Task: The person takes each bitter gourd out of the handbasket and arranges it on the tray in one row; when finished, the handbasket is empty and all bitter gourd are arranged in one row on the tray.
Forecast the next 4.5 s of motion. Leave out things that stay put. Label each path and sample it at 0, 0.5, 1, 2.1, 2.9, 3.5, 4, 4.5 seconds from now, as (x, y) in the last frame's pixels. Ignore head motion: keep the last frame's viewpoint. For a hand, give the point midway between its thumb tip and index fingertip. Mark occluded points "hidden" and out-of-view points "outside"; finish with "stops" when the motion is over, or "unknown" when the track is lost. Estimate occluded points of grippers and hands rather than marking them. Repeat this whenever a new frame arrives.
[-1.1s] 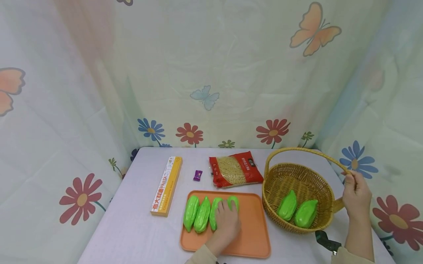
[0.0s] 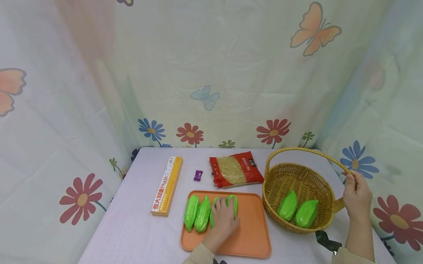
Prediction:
left hand: (243, 207) (246, 208) (246, 210) (247, 210) (251, 207) (261, 198) (274, 193) (288, 198)

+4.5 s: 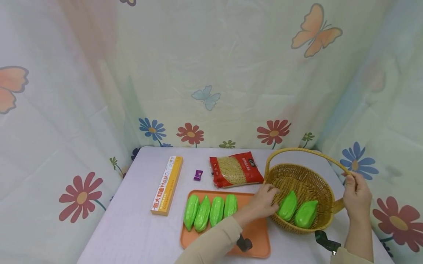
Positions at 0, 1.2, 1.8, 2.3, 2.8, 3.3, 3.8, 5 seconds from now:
green bitter gourd: (288, 206) (289, 205) (291, 204) (292, 203) (292, 203) (293, 203) (292, 203) (295, 201)
left hand: (288, 198) (299, 202) (302, 202) (303, 208) (305, 211) (305, 215) (305, 215) (304, 203)

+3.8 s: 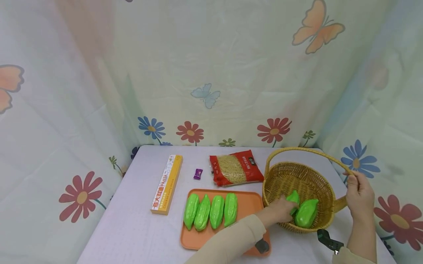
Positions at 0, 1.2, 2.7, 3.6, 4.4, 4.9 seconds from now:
green bitter gourd: (293, 202) (296, 200) (283, 194) (263, 195) (252, 201) (252, 205)
left hand: (305, 214) (304, 202) (289, 194) (271, 195) (263, 203) (260, 208)

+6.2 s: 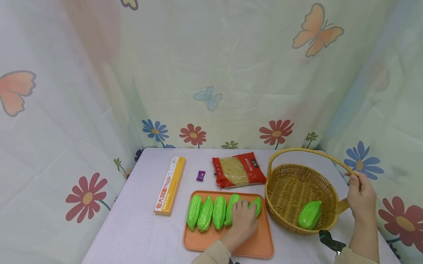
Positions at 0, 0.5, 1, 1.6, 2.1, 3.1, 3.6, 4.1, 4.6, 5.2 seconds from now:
green bitter gourd: (255, 208) (256, 207) (251, 205) (247, 205) (247, 205) (245, 210) stops
left hand: (263, 213) (268, 208) (266, 210) (263, 209) (264, 208) (280, 206) (293, 213) (307, 215) (317, 219) (322, 219)

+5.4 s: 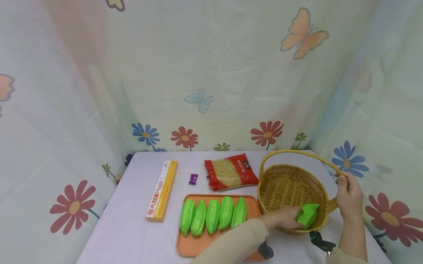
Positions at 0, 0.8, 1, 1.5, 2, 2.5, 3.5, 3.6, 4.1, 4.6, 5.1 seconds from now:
green bitter gourd: (307, 216) (307, 213) (303, 207) (299, 205) (301, 205) (305, 208) (282, 206) (278, 206) (265, 206) (259, 210) (254, 211)
left hand: (314, 219) (316, 219) (311, 214) (304, 212) (307, 213) (309, 213) (287, 211) (284, 209) (274, 210) (268, 213) (263, 214)

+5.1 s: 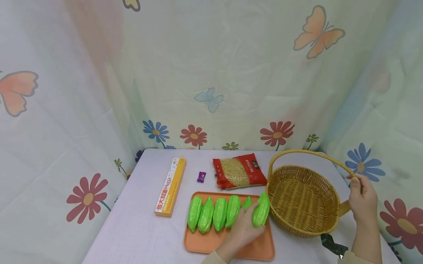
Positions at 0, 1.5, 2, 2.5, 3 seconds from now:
left hand: (271, 214) (272, 222) (272, 226) (268, 223) (229, 207)
right hand: (360, 177) (360, 178) (360, 178) (360, 177) (363, 188)

